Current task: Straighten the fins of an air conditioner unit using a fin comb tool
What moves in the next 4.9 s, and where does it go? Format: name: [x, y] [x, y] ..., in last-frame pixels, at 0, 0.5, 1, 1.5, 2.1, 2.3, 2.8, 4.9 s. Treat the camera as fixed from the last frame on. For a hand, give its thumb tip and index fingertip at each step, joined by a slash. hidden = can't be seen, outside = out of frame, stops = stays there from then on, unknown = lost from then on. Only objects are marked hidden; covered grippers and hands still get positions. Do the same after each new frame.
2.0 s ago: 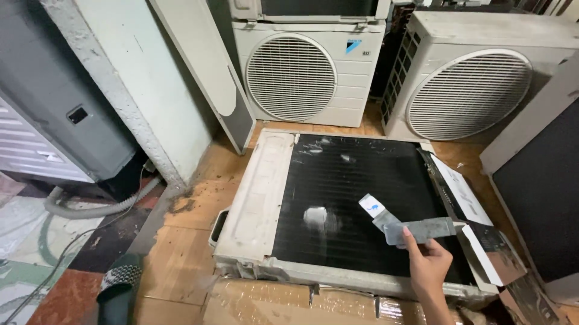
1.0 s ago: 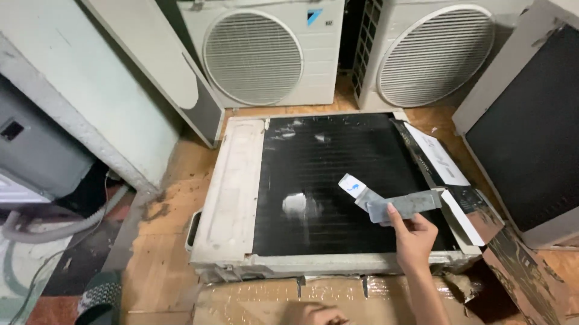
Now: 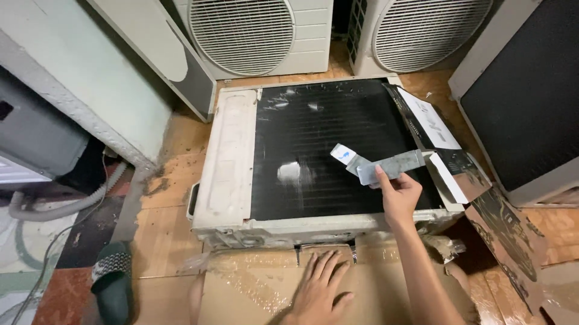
left hand: [354, 295]/[348, 265] [334, 269]/[311, 243] [313, 269]/[304, 242] [329, 265]/[311, 246] [327, 266]/[306, 256] [331, 263]/[306, 247] [333, 274]/[311, 246] unknown
right hand: [378, 168]/[380, 178] [376, 167]/[378, 180] [377, 167]/[375, 178] [375, 167]/[375, 179] [376, 168]/[376, 184] [376, 167]/[377, 176] [376, 168]/[378, 176] [383, 171]/[397, 196]

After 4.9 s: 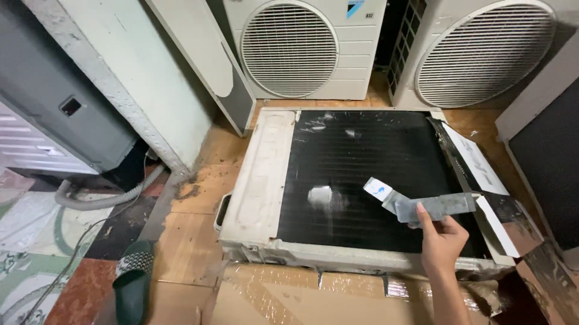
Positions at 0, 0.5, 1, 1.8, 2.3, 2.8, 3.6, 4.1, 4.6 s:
metal fin strip with white and blue label: [387, 196] [385, 196] [385, 200] [354, 220] [327, 148] [329, 163] stops
plain gray metal fin strip: [435, 207] [433, 207] [437, 210] [405, 205] [376, 142] [375, 153] [381, 155] [378, 154] [376, 159]
right hand: [421, 207]/[436, 236] [420, 208]/[425, 223] [422, 210]/[421, 223] [394, 209]/[394, 210] [378, 143]/[378, 136] [380, 155]/[379, 147] [380, 147]/[390, 125] [373, 148]/[376, 127] [373, 150]/[374, 130]

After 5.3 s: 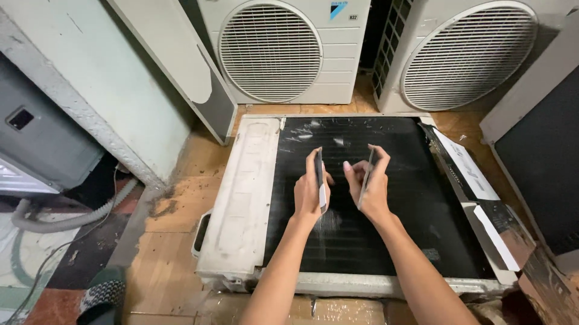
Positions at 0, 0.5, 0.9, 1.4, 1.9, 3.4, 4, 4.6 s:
metal fin strip with white and blue label: [321, 181] [316, 182] [311, 178] [309, 177] [316, 177] [313, 169] [313, 167] [308, 169]
plain gray metal fin strip: [367, 178] [366, 179] [373, 177] [372, 176] [364, 177] [357, 172] [369, 164] [371, 168]
left hand: [320, 169]/[319, 150] [320, 165]/[323, 153] [312, 162]/[317, 152] [308, 160]/[312, 153] [316, 162]/[322, 156] [322, 157]/[315, 161] [318, 156]/[314, 161] [329, 167]/[320, 160]
right hand: [348, 166]/[369, 146] [362, 163]/[361, 147] [368, 159]/[365, 149] [361, 162]/[358, 153] [354, 164]/[348, 155] [335, 173]/[341, 182] [343, 163]/[351, 181] [346, 163]/[350, 168]

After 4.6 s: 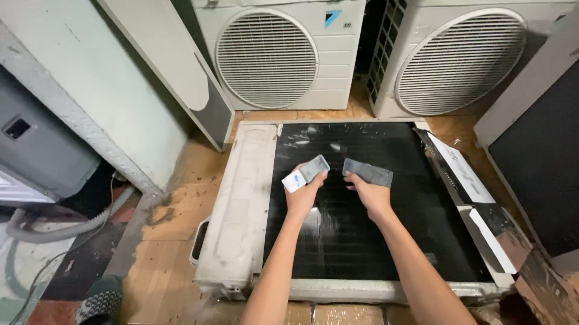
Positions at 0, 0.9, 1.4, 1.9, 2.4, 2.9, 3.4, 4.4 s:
metal fin strip with white and blue label: [306, 173] [301, 167] [304, 168] [303, 169] [308, 169] [310, 169] [308, 164] [327, 121]
plain gray metal fin strip: [367, 172] [374, 165] [381, 163] [383, 163] [381, 163] [377, 164] [378, 164] [382, 161]
left hand: [327, 172]/[318, 165] [321, 170]/[313, 161] [318, 170]/[316, 162] [316, 169]/[314, 163] [322, 172]/[319, 165] [323, 171]/[318, 164] [323, 166]/[316, 159] [335, 124]/[326, 131]
right hand: [343, 168]/[347, 173] [368, 163]/[376, 161] [377, 161]/[379, 165] [375, 166]/[381, 165] [372, 166]/[383, 169] [368, 165]/[375, 168] [371, 166]/[380, 169] [377, 160]/[381, 168]

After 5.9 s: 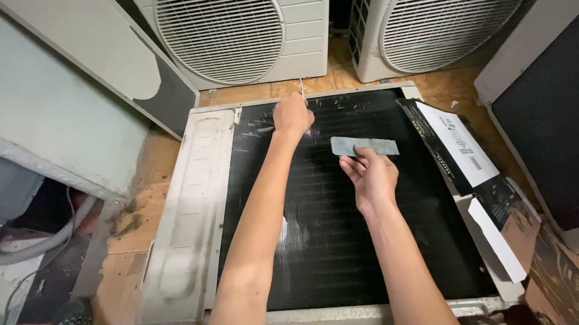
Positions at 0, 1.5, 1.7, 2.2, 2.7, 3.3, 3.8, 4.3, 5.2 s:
metal fin strip with white and blue label: [303, 96] [297, 114] [296, 114] [295, 115] [294, 111] [293, 110] [293, 109] [295, 109] [300, 103]

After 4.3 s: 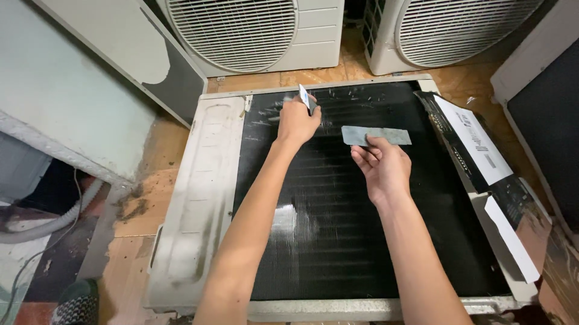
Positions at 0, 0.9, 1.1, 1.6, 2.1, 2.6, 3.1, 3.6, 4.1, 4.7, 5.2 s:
plain gray metal fin strip: [376, 136] [375, 136] [377, 137] [367, 110] [360, 108] [355, 107] [349, 109] [345, 105] [342, 100] [354, 106] [348, 105]
left hand: [317, 107]/[314, 103] [318, 108]/[317, 107] [317, 108]/[316, 108] [327, 102]/[321, 106] [329, 105]/[323, 96] [330, 103]/[324, 96] [330, 104]/[323, 98] [329, 104]/[323, 98] [331, 106]/[324, 101] stops
right hand: [370, 138]/[378, 148] [370, 138]/[378, 148] [370, 138]/[378, 147] [355, 115]/[358, 122] [353, 110]/[357, 114] [344, 110]/[348, 118] [338, 115]/[343, 122] [336, 113]/[342, 127] [335, 110]/[334, 125] [347, 110]/[346, 119] [338, 111]/[338, 116]

